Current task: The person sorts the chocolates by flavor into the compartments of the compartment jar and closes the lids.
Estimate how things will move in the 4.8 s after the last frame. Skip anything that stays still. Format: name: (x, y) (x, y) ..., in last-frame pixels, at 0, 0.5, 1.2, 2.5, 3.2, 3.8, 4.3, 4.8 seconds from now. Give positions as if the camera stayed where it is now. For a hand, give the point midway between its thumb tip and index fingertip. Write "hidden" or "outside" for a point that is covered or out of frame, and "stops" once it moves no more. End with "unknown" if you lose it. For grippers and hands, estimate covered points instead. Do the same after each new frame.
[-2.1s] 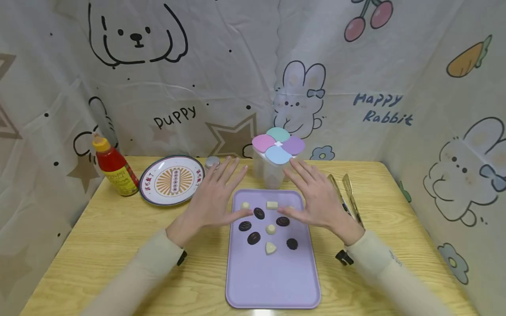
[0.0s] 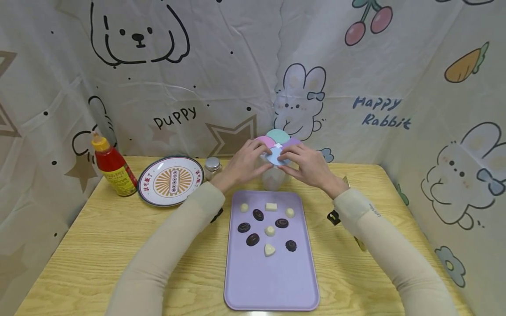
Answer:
light blue jar lid flap: (276, 156) (276, 152) (276, 149) stops
metal tongs with black grips: (346, 186) (346, 186) (346, 186) (346, 186) (345, 211) (340, 207) (336, 201) (340, 198)
left hand: (270, 160) (271, 159) (273, 150) stops
right hand: (278, 164) (279, 161) (283, 154) (339, 189) (344, 206) (339, 205) (334, 201) (341, 200)

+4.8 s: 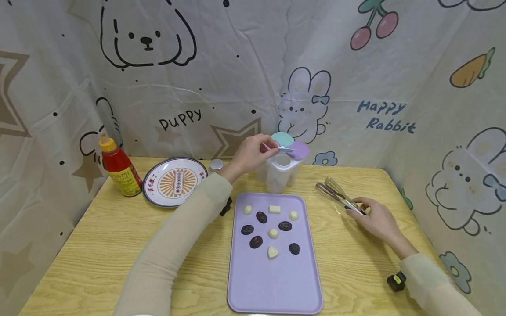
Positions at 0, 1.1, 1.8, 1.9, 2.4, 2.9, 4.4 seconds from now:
metal tongs with black grips: (346, 201) (336, 211) (326, 216) (326, 216) (322, 217) (322, 214) (317, 165)
round white chocolate: (293, 215) (293, 215) (293, 215) (293, 215) (294, 214) (292, 211) (284, 157)
right hand: (345, 203) (342, 214) (331, 218) (331, 219) (328, 219) (327, 218) (323, 170)

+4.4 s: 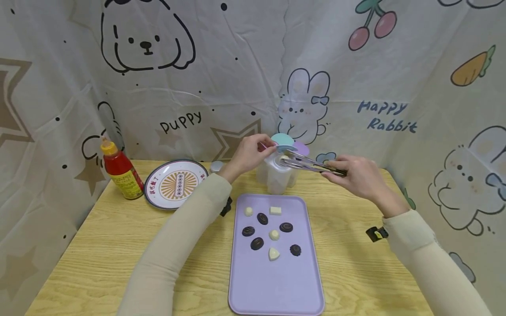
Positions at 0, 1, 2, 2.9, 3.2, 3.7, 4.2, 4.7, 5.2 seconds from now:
metal tongs with black grips: (314, 166) (320, 176) (306, 210) (301, 210) (303, 209) (308, 208) (313, 200) (321, 177) (317, 164)
round white chocolate: (284, 158) (274, 188) stops
rectangular white chocolate: (275, 211) (275, 211) (275, 211) (275, 209) (278, 209) (282, 209) (283, 197) (289, 172) (286, 159)
right hand: (323, 171) (329, 181) (313, 212) (307, 213) (311, 213) (317, 213) (323, 205) (329, 182) (327, 170)

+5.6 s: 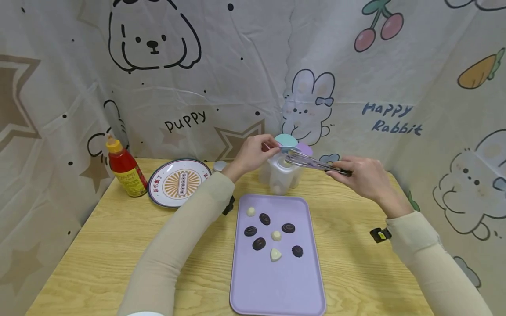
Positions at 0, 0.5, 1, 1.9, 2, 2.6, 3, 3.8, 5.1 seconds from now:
metal tongs with black grips: (319, 164) (324, 174) (328, 197) (310, 234) (310, 234) (307, 237) (306, 235) (321, 197) (316, 164)
round white chocolate: (276, 235) (276, 235) (276, 235) (276, 235) (276, 235) (276, 235) (275, 233) (287, 191) (287, 158)
right hand: (328, 171) (334, 180) (335, 200) (316, 234) (316, 235) (314, 238) (314, 237) (329, 203) (327, 171)

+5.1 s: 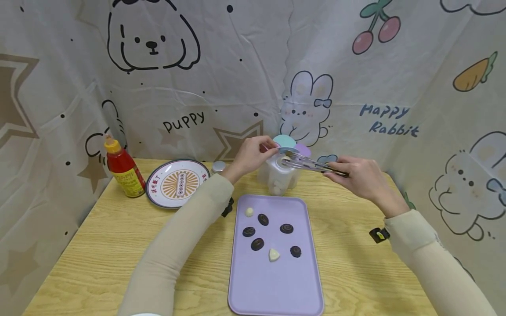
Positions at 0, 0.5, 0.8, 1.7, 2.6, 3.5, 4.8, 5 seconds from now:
metal tongs with black grips: (315, 165) (319, 167) (324, 178) (318, 231) (305, 252) (307, 247) (317, 180) (317, 172)
heart-shaped white chocolate: (274, 255) (274, 255) (274, 255) (274, 255) (274, 255) (276, 246) (286, 175) (286, 167)
right hand: (325, 172) (328, 174) (332, 183) (324, 232) (314, 253) (316, 248) (324, 187) (326, 179)

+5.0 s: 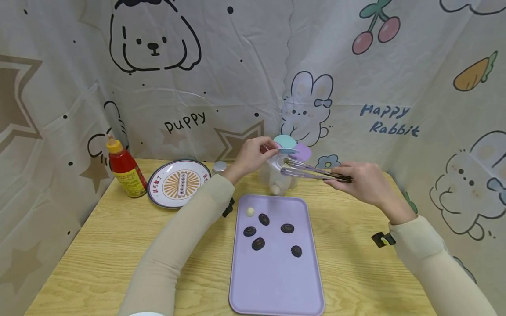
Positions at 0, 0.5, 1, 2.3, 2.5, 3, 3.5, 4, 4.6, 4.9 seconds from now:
metal tongs with black grips: (317, 172) (314, 165) (313, 164) (301, 204) (290, 206) (277, 205) (274, 204) (288, 202) (307, 196) (313, 187)
round white chocolate: (251, 212) (251, 212) (251, 212) (251, 212) (251, 212) (251, 212) (251, 208) (262, 204) (276, 192) (282, 181)
right hand: (326, 179) (324, 170) (323, 169) (309, 207) (299, 210) (286, 208) (285, 206) (297, 206) (317, 202) (322, 192)

